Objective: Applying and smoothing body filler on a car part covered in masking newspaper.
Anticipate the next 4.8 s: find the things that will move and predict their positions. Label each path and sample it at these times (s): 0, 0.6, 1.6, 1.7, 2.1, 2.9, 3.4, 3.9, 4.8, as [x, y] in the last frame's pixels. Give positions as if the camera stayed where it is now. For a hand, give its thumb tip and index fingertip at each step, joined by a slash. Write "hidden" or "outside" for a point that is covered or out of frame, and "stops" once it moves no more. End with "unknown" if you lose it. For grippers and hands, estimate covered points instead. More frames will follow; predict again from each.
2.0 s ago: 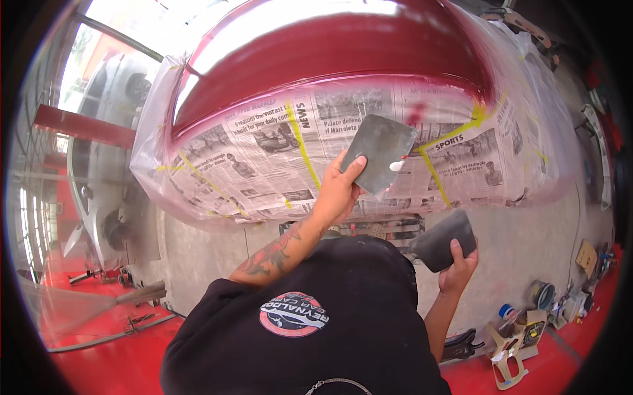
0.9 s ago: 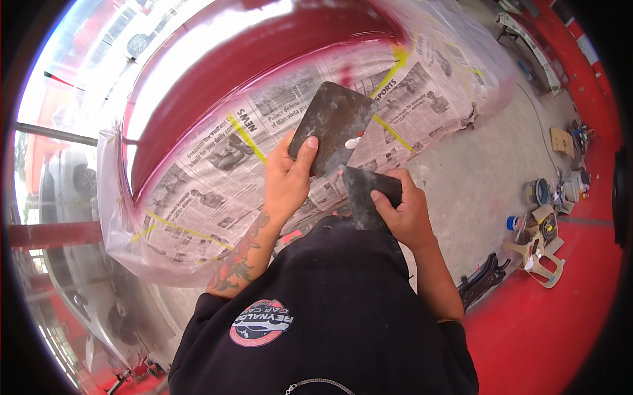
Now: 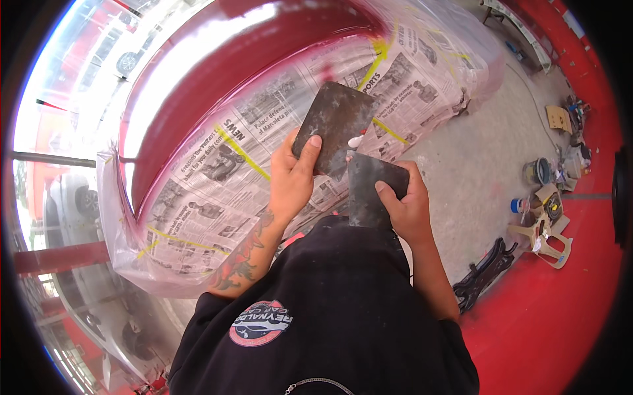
metal spreader with white filler dab: [335, 126] [336, 120] [315, 99] [310, 103] [314, 126] [326, 146] [407, 244] [342, 175] [356, 179]
plain dark metal spreader: [376, 190] [344, 202] [335, 162] [331, 168] [321, 205] [398, 168] [407, 140] [414, 168] [399, 200]
left hand: [316, 133]/[323, 130] [316, 127]/[318, 123] [304, 148]/[330, 139] [300, 148]/[328, 141] [295, 150]/[312, 144] [299, 144]/[310, 136] [394, 229]/[408, 185] [327, 155]/[330, 155] [363, 152]/[353, 153]
right hand: [377, 184]/[388, 170] [353, 193]/[361, 176] [347, 144]/[349, 127] [341, 151]/[344, 135] [332, 191]/[332, 169] [396, 164]/[399, 148] [427, 140]/[430, 133] [428, 167]/[433, 163] [392, 215]/[397, 196]

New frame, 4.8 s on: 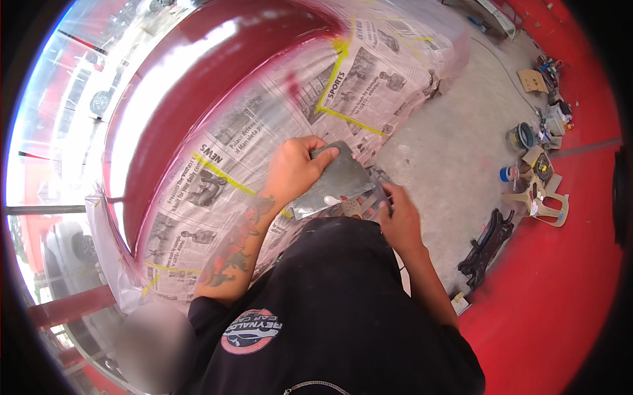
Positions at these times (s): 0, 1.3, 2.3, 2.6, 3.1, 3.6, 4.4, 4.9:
metal spreader with white filler dab: [334, 181] [338, 172] [352, 184] [358, 219] [343, 181] [319, 179] [321, 182] [347, 222]
plain dark metal spreader: [382, 194] [384, 184] [369, 216] [390, 164] [374, 144] [366, 182] [374, 181] [384, 185]
left hand: [336, 154]/[327, 156] [333, 146]/[329, 154] [352, 149]/[345, 166] [371, 197]/[358, 195] [339, 153]/[333, 164] [315, 150]/[310, 158] [316, 151]/[313, 156] [365, 185]/[349, 200]
right hand: [378, 209]/[379, 190] [391, 187]/[393, 175] [366, 162]/[349, 158] [391, 139]/[368, 132] [385, 147]/[374, 143] [369, 186]/[369, 169] [382, 191]/[372, 175] [387, 179]/[393, 166]

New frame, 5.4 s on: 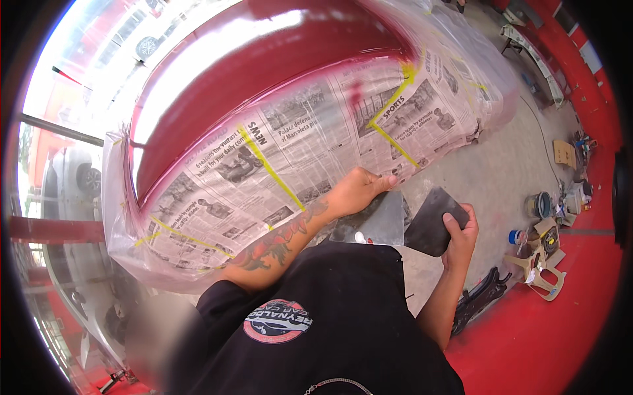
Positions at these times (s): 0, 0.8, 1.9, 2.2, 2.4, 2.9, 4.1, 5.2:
metal spreader with white filler dab: [374, 219] [378, 245] [359, 222] [342, 156] [331, 137] [343, 157] [403, 182] [413, 190]
plain dark metal spreader: [435, 222] [483, 180] [441, 190] [376, 220] [358, 209] [374, 202] [389, 226] [420, 207]
left hand: [391, 184]/[386, 191] [408, 206]/[402, 208] [366, 182]/[358, 200] [317, 146]/[327, 148] [305, 146]/[310, 146] [323, 164]/[318, 164] [312, 209]/[313, 214] [325, 69]/[324, 67]
right hand: [444, 214]/[451, 208] [487, 191]/[497, 179] [453, 187]/[460, 176] [385, 207]/[388, 193] [366, 201]/[368, 186] [380, 178]/[382, 172] [404, 205]/[404, 200] [423, 197]/[419, 197]

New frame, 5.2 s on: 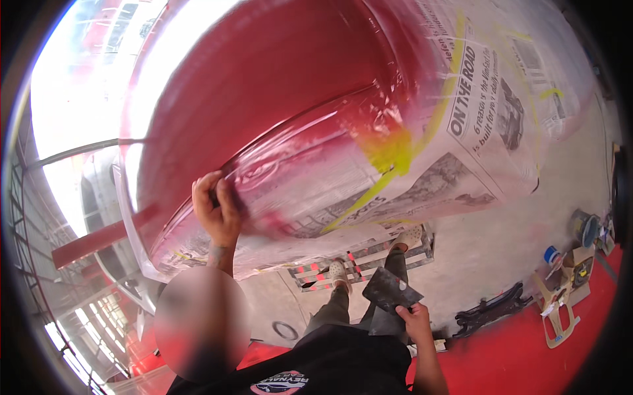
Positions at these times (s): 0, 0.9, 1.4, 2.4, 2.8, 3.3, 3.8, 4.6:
metal spreader with white filler dab: [393, 291] [396, 284] [408, 276] [252, 322] [269, 331] [268, 336] stops
plain dark metal spreader: [388, 321] [394, 314] [408, 314] [313, 346] [294, 356] [297, 360] [293, 361] [293, 365]
left hand: [222, 180]/[219, 176] [220, 185]/[221, 182] [228, 190]/[222, 188] [239, 324]/[247, 310] [247, 333]/[249, 325] [240, 326]/[249, 327] [240, 335]/[240, 333] [235, 330]/[242, 329]
right hand: [397, 309]/[396, 301] [404, 298]/[404, 292] [415, 301]/[418, 296] [308, 343]/[317, 339] [282, 348]/[284, 340] [283, 355]/[283, 345] [278, 355]/[279, 344] [278, 358]/[281, 347]

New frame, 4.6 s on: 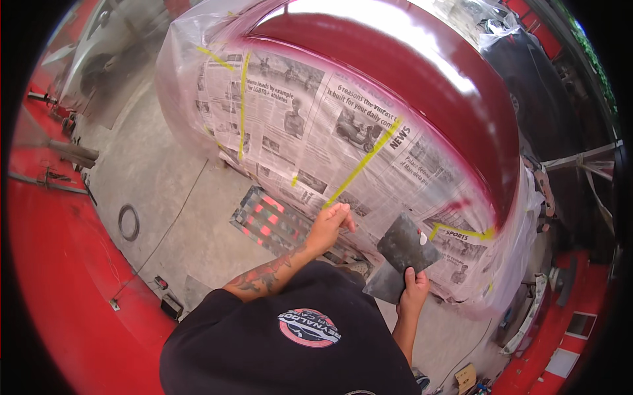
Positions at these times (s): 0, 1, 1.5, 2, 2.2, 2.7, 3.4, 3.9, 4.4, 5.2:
metal spreader with white filler dab: [408, 246] [375, 95] [321, 73] [331, 81] [333, 85] [324, 79] [323, 80] [335, 87] [341, 89] [348, 78]
plain dark metal spreader: [386, 283] [355, 125] [323, 60] [333, 76] [336, 79] [327, 73] [330, 70] [341, 77] [347, 80] [352, 68]
left hand: [350, 210]/[354, 216] [248, 216]/[249, 222] [235, 68]/[236, 61] [250, 42]/[248, 33] [252, 38]/[249, 28] [256, 41]/[252, 30] [255, 43]/[251, 33] [251, 49]/[248, 41] [256, 43]/[253, 36] [237, 45]/[238, 39]
right hand: [410, 266]/[408, 260] [379, 107]/[377, 104] [331, 64]/[335, 65] [340, 63]/[342, 78] [343, 65]/[346, 82] [333, 61]/[335, 77] [334, 62]/[337, 76] [345, 73]/[349, 79] [349, 77]/[354, 80] [349, 62]/[362, 64]

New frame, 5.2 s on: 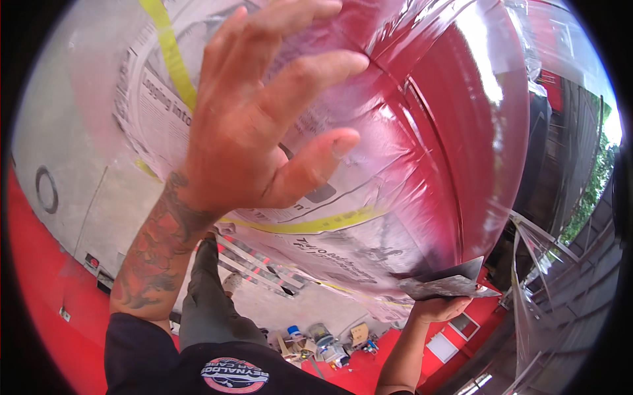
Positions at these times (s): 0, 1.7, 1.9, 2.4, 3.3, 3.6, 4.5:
metal spreader with white filler dab: [447, 288] [452, 282] [447, 282] [434, 284] [417, 277] [422, 274] [429, 271]
plain dark metal spreader: [460, 271] [479, 264] [470, 262] [452, 262] [435, 254] [438, 253] [457, 249]
left hand: [344, 135]/[349, 61] [343, 106]/[341, 47] [339, 108]/[330, 48] [332, 108]/[342, 51] [291, 94]/[312, 45] [294, 90]/[310, 40] [174, 307]/[170, 304]
right hand: [466, 301]/[471, 281] [470, 304]/[481, 279] [465, 301]/[475, 277] [459, 300]/[452, 276] [439, 283]/[427, 282] [437, 280]/[429, 281] [442, 265]/[430, 266]

